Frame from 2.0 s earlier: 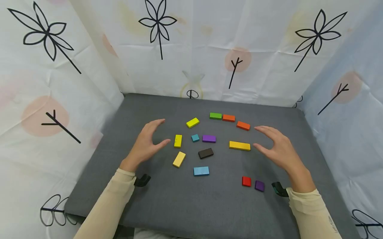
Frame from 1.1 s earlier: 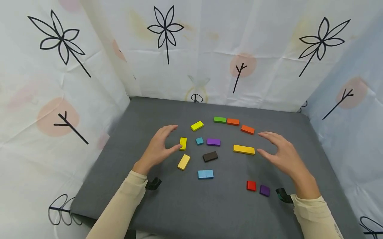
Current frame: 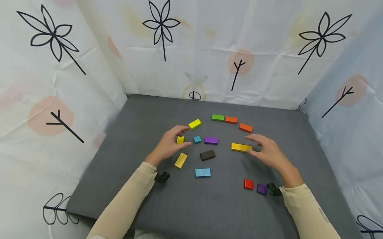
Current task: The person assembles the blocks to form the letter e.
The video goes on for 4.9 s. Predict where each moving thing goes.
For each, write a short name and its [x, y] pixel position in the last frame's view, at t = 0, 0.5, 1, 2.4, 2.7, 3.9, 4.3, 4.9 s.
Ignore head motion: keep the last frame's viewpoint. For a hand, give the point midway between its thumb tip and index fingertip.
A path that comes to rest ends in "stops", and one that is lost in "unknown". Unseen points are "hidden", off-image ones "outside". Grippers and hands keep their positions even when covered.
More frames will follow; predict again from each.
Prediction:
long yellow block: [242, 147] [242, 147] [242, 147] [241, 145] [239, 142] [230, 138] [229, 138] [227, 138]
left hand: [188, 137] [196, 137] [201, 136] [207, 139] stops
right hand: [246, 146] [244, 146] [242, 146] [243, 148] [242, 144] [232, 140] [231, 141] [229, 142]

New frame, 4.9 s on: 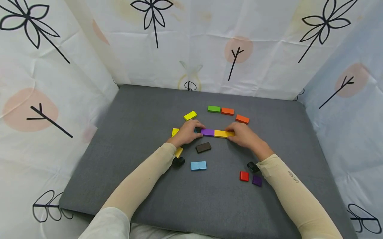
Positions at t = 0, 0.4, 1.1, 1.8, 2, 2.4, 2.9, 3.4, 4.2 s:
left hand: [203, 132] [203, 132] [203, 131] [192, 130] [193, 130] [193, 131] [193, 131] [196, 131] [197, 131]
right hand: [226, 135] [225, 135] [227, 134] [217, 136] [214, 137] stops

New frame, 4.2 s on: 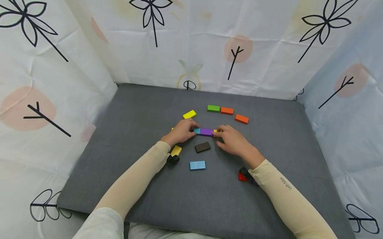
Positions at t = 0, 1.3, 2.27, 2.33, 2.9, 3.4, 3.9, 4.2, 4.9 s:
left hand: [197, 131] [204, 131] [218, 143] stops
right hand: [213, 138] [227, 130] [246, 120] [247, 119] [247, 114] [247, 115] [243, 116] stops

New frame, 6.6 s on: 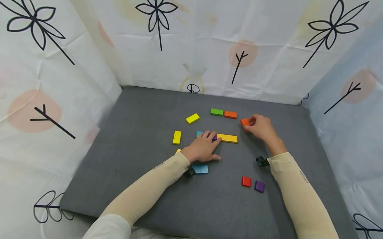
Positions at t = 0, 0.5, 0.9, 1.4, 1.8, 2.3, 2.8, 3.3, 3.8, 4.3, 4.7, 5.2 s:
orange rectangular block: [245, 123] [243, 124] [240, 125] [238, 126] [236, 126] [236, 127] [235, 127] [235, 128] [235, 128] stops
right hand: [246, 124] [244, 126] [241, 127] [239, 128] [238, 129] [237, 129] [237, 130] [236, 130] [236, 130] [238, 121] [239, 114] [238, 112]

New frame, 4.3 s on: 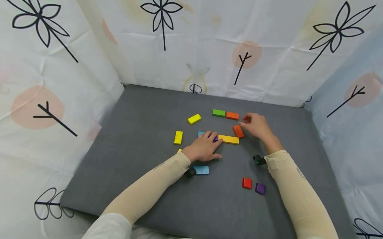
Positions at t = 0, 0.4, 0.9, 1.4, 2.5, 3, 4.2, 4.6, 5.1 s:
right hand: [241, 122] [241, 115] [240, 113] [238, 112] [231, 114] [230, 116] stops

